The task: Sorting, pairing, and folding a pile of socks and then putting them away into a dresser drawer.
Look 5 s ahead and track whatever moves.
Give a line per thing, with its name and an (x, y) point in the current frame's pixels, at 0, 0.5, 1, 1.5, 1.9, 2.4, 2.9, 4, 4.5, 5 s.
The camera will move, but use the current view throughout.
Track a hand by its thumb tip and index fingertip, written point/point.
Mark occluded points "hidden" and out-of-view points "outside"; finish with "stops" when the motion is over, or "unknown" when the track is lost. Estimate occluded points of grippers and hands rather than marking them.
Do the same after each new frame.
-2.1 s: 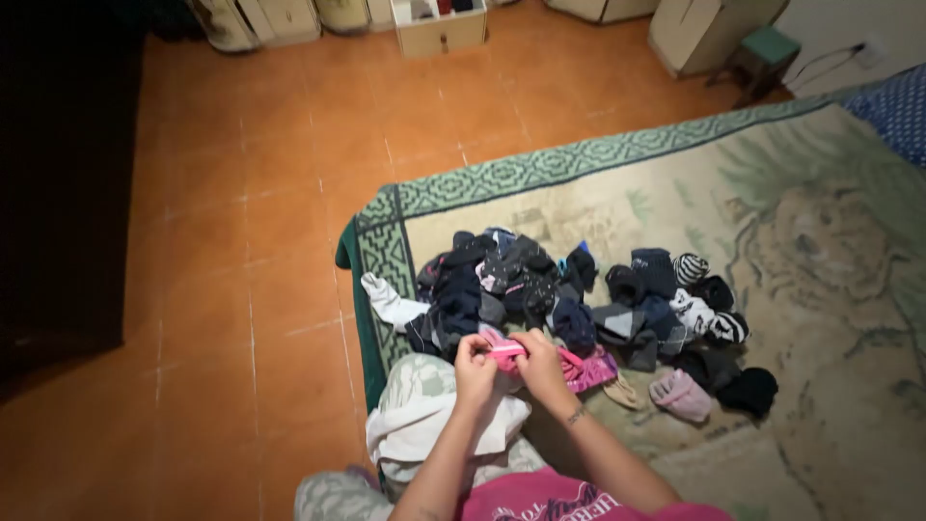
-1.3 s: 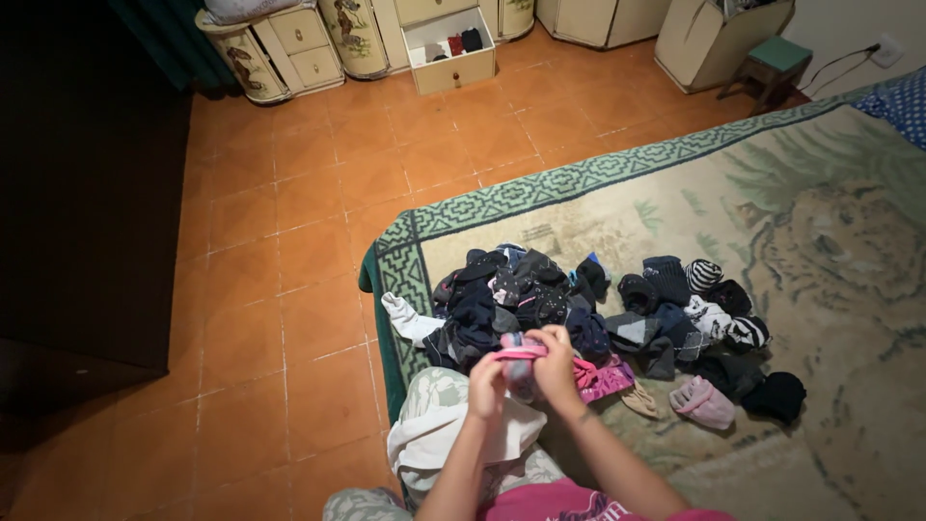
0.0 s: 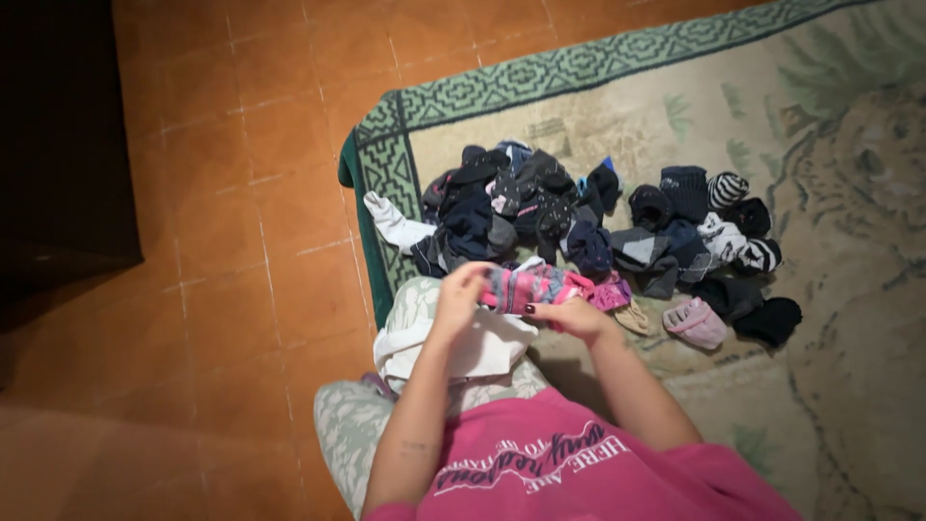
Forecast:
pink and gray argyle sock: (521, 289) (520, 303) (504, 319) (496, 328) (470, 346) (466, 346) (444, 346) (462, 336) (516, 292) (510, 293)
pink and gray argyle sock: (576, 284) (576, 284) (576, 284) (576, 284) (576, 284) (543, 287) (550, 294) (500, 337) (517, 303) (504, 302)
left hand: (481, 275)/(489, 268) (470, 294)/(478, 294) (420, 298)/(430, 302) (432, 347)/(421, 333) (422, 344)/(416, 325) (478, 359)/(462, 322) (522, 294)/(518, 276) (511, 361)/(493, 325) (519, 328)/(508, 304) (518, 333)/(513, 309)
right hand: (534, 311)/(522, 298) (571, 275)/(568, 266) (581, 314)/(589, 325) (567, 289)/(565, 299) (511, 340)/(520, 318) (520, 333)/(526, 296) (560, 281)/(556, 273) (510, 344)/(501, 335) (530, 326)/(531, 309) (521, 330)/(523, 306)

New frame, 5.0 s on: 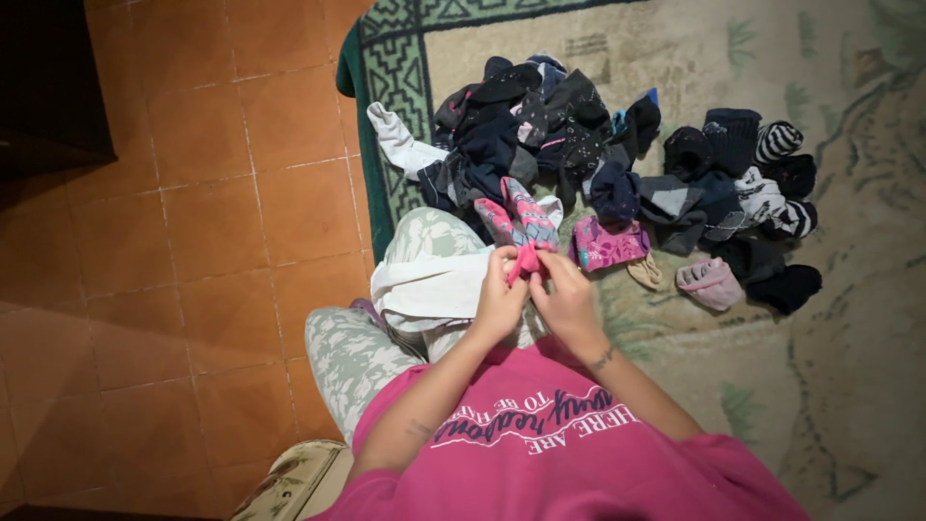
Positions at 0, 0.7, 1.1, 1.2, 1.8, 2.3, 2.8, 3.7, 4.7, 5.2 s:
pink and gray argyle sock: (524, 234) (529, 246) (540, 296) (541, 297) (560, 282) (762, 240) (760, 244) (742, 243) stops
pink and gray argyle sock: (514, 243) (535, 251) (542, 290) (542, 291) (562, 276) (765, 237) (763, 241) (744, 240) stops
magenta patterned sock: (609, 243) (609, 243) (609, 243) (609, 243) (609, 243) (609, 243) (603, 239) (558, 234) (437, 212) (582, 216)
dark gray argyle sock: (671, 208) (671, 208) (671, 208) (671, 208) (671, 208) (671, 208) (671, 208) (687, 201) (511, 241) (483, 252)
left hand: (526, 277)/(524, 251) (518, 280)/(524, 264) (522, 279)/(532, 277) (517, 273)/(526, 272) (553, 259)/(562, 249) (606, 267)/(617, 250) (587, 259)/(588, 249) (551, 246)/(566, 214) (427, 228)/(430, 186) (472, 298)/(480, 230)
right hand: (532, 275)/(538, 250) (536, 280)/(539, 270) (558, 272)/(564, 271) (565, 281)/(573, 272) (568, 280)/(560, 244) (730, 242)/(755, 226) (694, 248)/(735, 223) (720, 212)/(722, 210) (473, 300)/(463, 265) (616, 216)/(646, 183)

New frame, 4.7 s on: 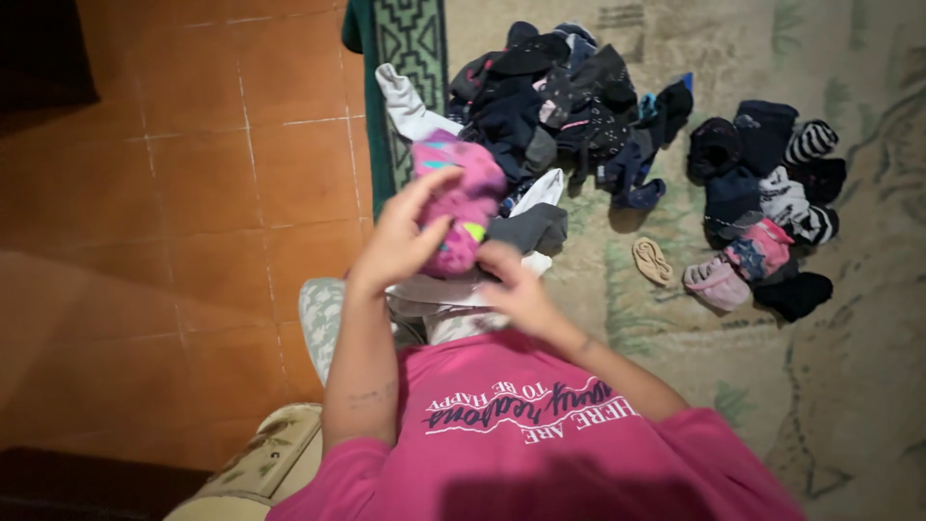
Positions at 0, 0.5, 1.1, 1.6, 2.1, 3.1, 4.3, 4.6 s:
magenta patterned sock: (456, 200) (606, 209) stops
dark gray argyle sock: (528, 232) (494, 238) (469, 264) (488, 281) stops
dark gray argyle sock: hidden hidden (535, 148) (524, 152) (514, 157) (472, 265) stops
left hand: (442, 214)/(449, 168) (480, 288)/(496, 217) (440, 296)/(450, 281) (467, 203)/(454, 172) (487, 152)/(483, 142) (411, 267)/(392, 232) (407, 268)/(391, 252) (431, 280)/(418, 269)
right hand: (482, 291)/(475, 253) (639, 211)/(676, 179) (526, 260)/(525, 248) (497, 184)/(482, 149) (572, 143)/(595, 94) (553, 275)/(551, 272) (545, 294)/(543, 280) (512, 284)/(510, 272)

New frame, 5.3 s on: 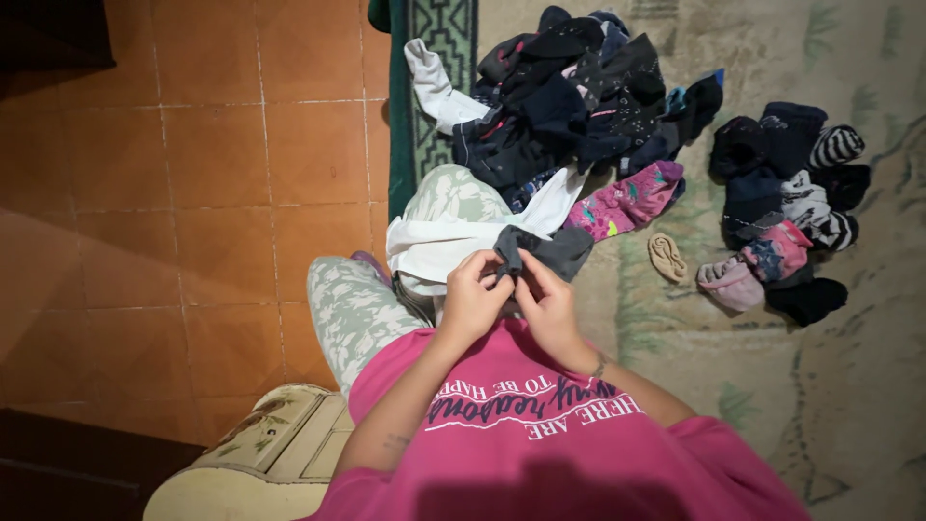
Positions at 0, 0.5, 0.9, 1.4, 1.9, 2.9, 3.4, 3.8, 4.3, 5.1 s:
dark gray argyle sock: (543, 256) (555, 257) (564, 258) (556, 258) (549, 281) (679, 222) (719, 192) (712, 196) stops
dark gray argyle sock: (540, 250) (554, 251) (563, 251) (561, 254) (553, 275) (684, 220) (723, 190) (715, 198) stops
long navy sock: hidden hidden hidden hidden (550, 117) (550, 117) (550, 117) (555, 134) (494, 102) (528, 47)
black sock with blue toe: (700, 100) (700, 100) (700, 100) (700, 100) (700, 100) (700, 100) (700, 100) (700, 100) (639, 142) (647, 137)
dark speckled sock with pink toe: hidden (609, 95) (609, 95) (609, 95) (609, 95) (609, 95) (609, 95) (609, 95) (579, 92) (614, 187)
left hand: (509, 276)/(503, 261) (509, 265)/(515, 259) (529, 266)/(531, 254) (540, 249)/(556, 239) (552, 249)/(569, 247) (622, 239)/(643, 213) (598, 198)/(618, 186) (561, 201)/(565, 197) (476, 111)/(485, 100) (512, 78)/(509, 51)
right hand: (519, 280)/(518, 251) (541, 274)/(540, 248) (551, 274)/(549, 254) (584, 272)/(585, 261) (580, 263)/(581, 253) (666, 238)/(678, 228) (709, 211)/(752, 196) (635, 158)/(698, 111) (608, 211)/(608, 199) (639, 205)/(629, 188)

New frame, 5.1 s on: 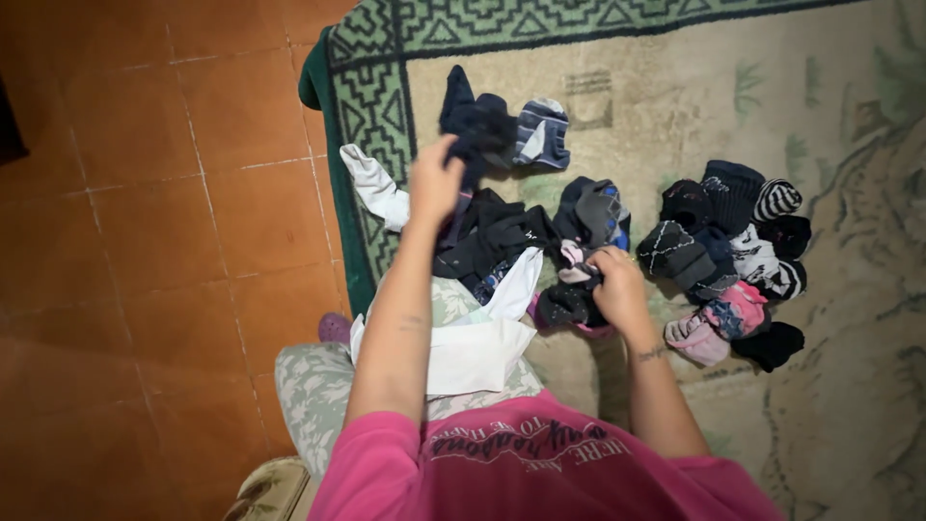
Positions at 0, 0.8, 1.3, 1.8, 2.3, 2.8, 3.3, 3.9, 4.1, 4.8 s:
blue and gray striped sock: (541, 133) (536, 163) (611, 148) (561, 164) (626, 150) (582, 127) (590, 107) stops
gray sock with pink hearts: hidden (397, 100) (457, 103) (519, 95) (519, 95) (519, 95) (547, 119) (554, 139) (549, 148) (549, 148)
long navy sock: (470, 127) (375, 137) (421, 116) (478, 155) (507, 132) (484, 116) (485, 107) stops
navy sock with grip dots: (491, 110) (445, 107) stops
dark sock with pink stripe: hidden (444, 204) hidden hidden hidden hidden (426, 199) (397, 142) (384, 141) (378, 111)
black sock: hidden hidden hidden hidden hidden hidden hidden (490, 217) (488, 210) (576, 213)
dark speckled sock with pink toe: (576, 265) (530, 231) (530, 231) (530, 231) (530, 231) (530, 231) (530, 231) (530, 231) hidden hidden
left hand: (458, 160)/(452, 134) (377, 150)/(370, 116) (418, 134)/(446, 116) (467, 198)/(453, 152) (504, 156)/(490, 86) (470, 172)/(463, 127) (423, 160)/(420, 139) (366, 111)/(346, 99) (353, 115)/(333, 112) (418, 194)/(373, 178)
right hand: (603, 280)/(591, 265) (542, 198)/(541, 178) (599, 177)/(609, 157) (548, 229)/(542, 203) (635, 160)/(643, 149) (556, 197)/(559, 181) (568, 154)/(579, 128) (541, 180)/(548, 167) (498, 209)/(504, 191) (582, 209)/(585, 205)

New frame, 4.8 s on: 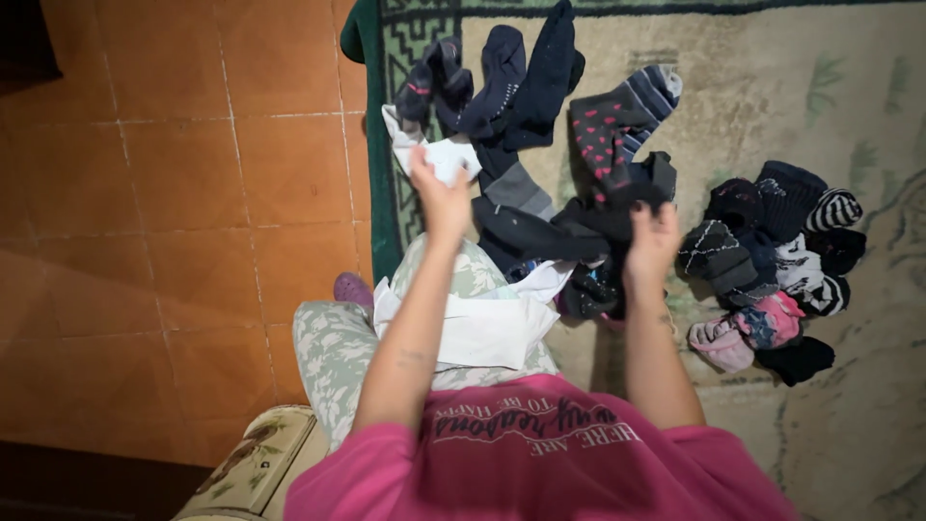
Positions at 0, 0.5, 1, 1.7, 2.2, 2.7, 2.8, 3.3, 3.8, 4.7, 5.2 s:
black sock: (622, 205) (696, 194) (556, 146) stops
long charcoal sock: (532, 234) (544, 230) (539, 241) (707, 223) (678, 226) (637, 236) stops
plain dark navy sock: hidden (497, 160) (497, 160) (521, 183) (465, 217) (493, 302) (477, 301) (492, 292) (502, 307) (501, 315) (514, 316)
left hand: (460, 167)/(416, 146) (511, 230)/(507, 214) (548, 222)/(551, 210) (511, 213)/(513, 189) (437, 215)/(445, 180) (515, 360)/(467, 275) (508, 368)/(459, 285) (487, 333)/(483, 305) (487, 334)/(473, 323) (477, 320)/(480, 308) (498, 317)/(487, 311)
right hand: (631, 202)/(634, 198) (731, 211)/(769, 196) (550, 243)/(570, 200) (736, 239)/(755, 216) (665, 240)/(678, 221) (516, 327)/(512, 312) (507, 377)/(484, 347) (505, 358)/(498, 334) (519, 333)/(524, 313) (505, 345)/(503, 323) (535, 321)/(534, 314)

